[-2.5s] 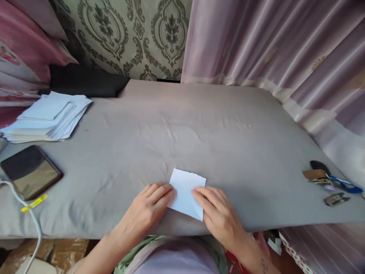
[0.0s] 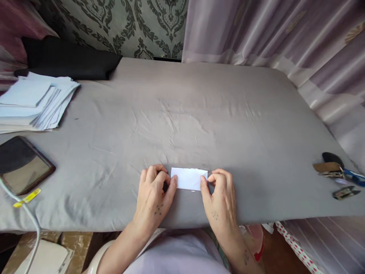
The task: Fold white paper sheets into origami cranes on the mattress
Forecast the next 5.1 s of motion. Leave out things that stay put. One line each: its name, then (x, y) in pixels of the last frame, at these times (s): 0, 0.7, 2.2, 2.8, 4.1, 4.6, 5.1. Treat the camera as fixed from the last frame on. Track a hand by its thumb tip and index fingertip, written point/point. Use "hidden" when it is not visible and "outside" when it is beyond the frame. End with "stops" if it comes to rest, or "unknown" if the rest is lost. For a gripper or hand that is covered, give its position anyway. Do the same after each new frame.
small white paper sheet: (189, 179) (188, 181) (191, 122) (189, 125) (184, 127) stops
left hand: (172, 178)/(169, 187) (171, 203)/(183, 191) (174, 125)/(180, 106) (180, 128)/(183, 121) (167, 133)/(182, 130) (177, 130)/(175, 134) (174, 125)/(170, 133)
right hand: (206, 179)/(208, 182) (181, 209)/(179, 187) (198, 117)/(200, 120) (193, 124)/(193, 129) (205, 138)/(190, 123) (194, 130)/(191, 132) (194, 125)/(198, 134)

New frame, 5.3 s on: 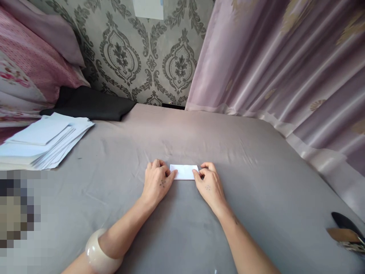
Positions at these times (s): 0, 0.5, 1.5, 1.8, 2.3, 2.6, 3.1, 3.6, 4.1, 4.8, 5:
small white paper sheet: (184, 172) (184, 172) (185, 171) (185, 172) (184, 172) (184, 172) (185, 172) (187, 174) (186, 176) (177, 161) (173, 164)
left hand: (173, 171)/(169, 179) (173, 169)/(169, 177) (173, 169)/(172, 167) (176, 173)/(179, 175) (168, 176)/(176, 172) (166, 176)/(174, 173) (171, 174)/(169, 168) (173, 177)/(174, 165) (171, 180)/(184, 172) (176, 181)/(179, 166) (167, 178)/(171, 165)
right hand: (195, 170)/(198, 181) (195, 169)/(197, 179) (196, 169)/(196, 169) (197, 177)/(187, 173) (178, 194)/(177, 176) (189, 190)/(188, 177) (207, 186)/(199, 180) (199, 179)/(198, 166) (201, 182)/(199, 185) (187, 188)/(181, 174) (187, 188)/(183, 176)

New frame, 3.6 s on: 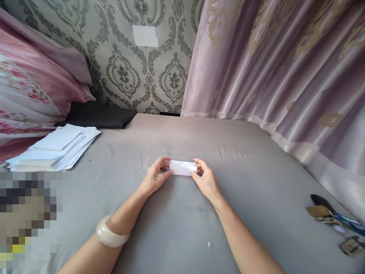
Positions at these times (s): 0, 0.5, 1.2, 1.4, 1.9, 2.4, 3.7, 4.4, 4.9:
small white paper sheet: (183, 168) (182, 168) (174, 158) (171, 160) (171, 157) (179, 162) stops
left hand: (171, 171)/(172, 161) (169, 172)/(181, 165) (174, 175)/(176, 162) (167, 173)/(169, 162) (169, 176)/(176, 164) (163, 174)/(170, 167) (172, 172)/(175, 163) (181, 174)/(183, 175) (182, 170)/(180, 174)
right hand: (193, 172)/(193, 161) (195, 173)/(193, 175) (184, 179)/(178, 168) (183, 179)/(179, 170) (187, 175)/(180, 163) (192, 173)/(186, 168) (191, 177)/(187, 168) (190, 176)/(187, 175) (192, 175)/(190, 177)

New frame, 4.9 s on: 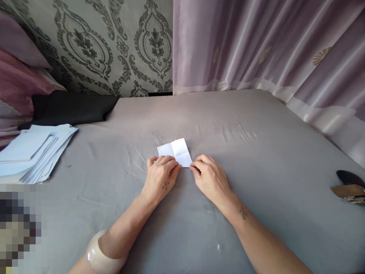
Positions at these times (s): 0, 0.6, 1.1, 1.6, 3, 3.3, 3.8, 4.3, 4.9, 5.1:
left hand: (179, 164)/(178, 168) (179, 160)/(176, 165) (179, 158)/(176, 164) (180, 159)/(176, 163) (179, 159)/(176, 162) (173, 160)/(175, 153) (177, 158)/(174, 164) (173, 167)/(170, 169) (175, 160)/(172, 164) (177, 159)/(175, 164)
right hand: (193, 167)/(190, 170) (194, 165)/(191, 168) (194, 165)/(192, 169) (193, 164)/(193, 168) (190, 172)/(179, 169) stops

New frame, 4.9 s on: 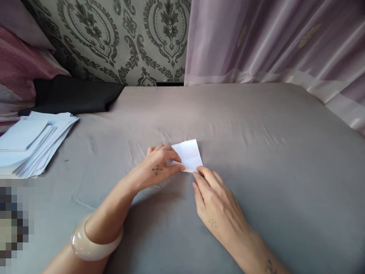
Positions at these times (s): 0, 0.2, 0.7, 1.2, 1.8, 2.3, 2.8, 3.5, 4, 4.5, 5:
small white paper sheet: (187, 156) (187, 155) (187, 155) (188, 155) (186, 161) (180, 164) (182, 164) (181, 163) (180, 161) stops
left hand: (184, 166)/(180, 169) (186, 165)/(183, 169) (185, 164)/(182, 167) (184, 163)/(181, 165) (177, 174)/(177, 176) (156, 192)/(164, 185) (160, 197)/(166, 190) (162, 186)/(167, 182) (161, 178)/(165, 181) (162, 177)/(163, 182) (158, 182)/(170, 184)
right hand: (200, 184)/(191, 176) (201, 185)/(190, 179) (197, 186)/(190, 175) (186, 184)/(187, 166) (191, 184)/(187, 175) (183, 186)/(180, 189) (180, 188)/(176, 186) (182, 184)/(182, 187) (183, 174)/(181, 179) (183, 171)/(181, 175) (182, 172)/(182, 174)

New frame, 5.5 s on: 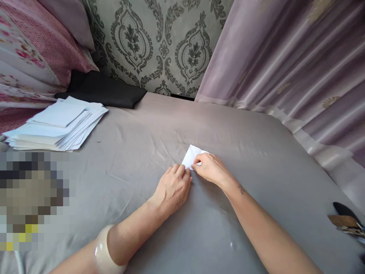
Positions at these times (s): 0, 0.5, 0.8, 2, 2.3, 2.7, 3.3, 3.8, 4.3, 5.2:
small white paper sheet: (192, 156) (196, 158) (196, 158) (186, 163) (184, 166) (185, 166) (199, 168) stops
left hand: (191, 178)/(188, 178) (194, 182)/(189, 180) (195, 182)/(192, 173) (178, 174)/(184, 172) (178, 172)/(182, 168) (181, 166)/(183, 169) (182, 168)/(183, 171) (182, 168)/(183, 171) (180, 167)/(183, 171) (182, 167)/(184, 168)
right hand: (194, 165)/(193, 166) (206, 166)/(201, 166) (205, 166)/(201, 169) (192, 164)/(191, 171) (193, 164)/(190, 171) (192, 163)/(189, 170) (204, 178)/(194, 173) (190, 193)/(189, 179) (186, 195)/(189, 178) (184, 194)/(190, 177)

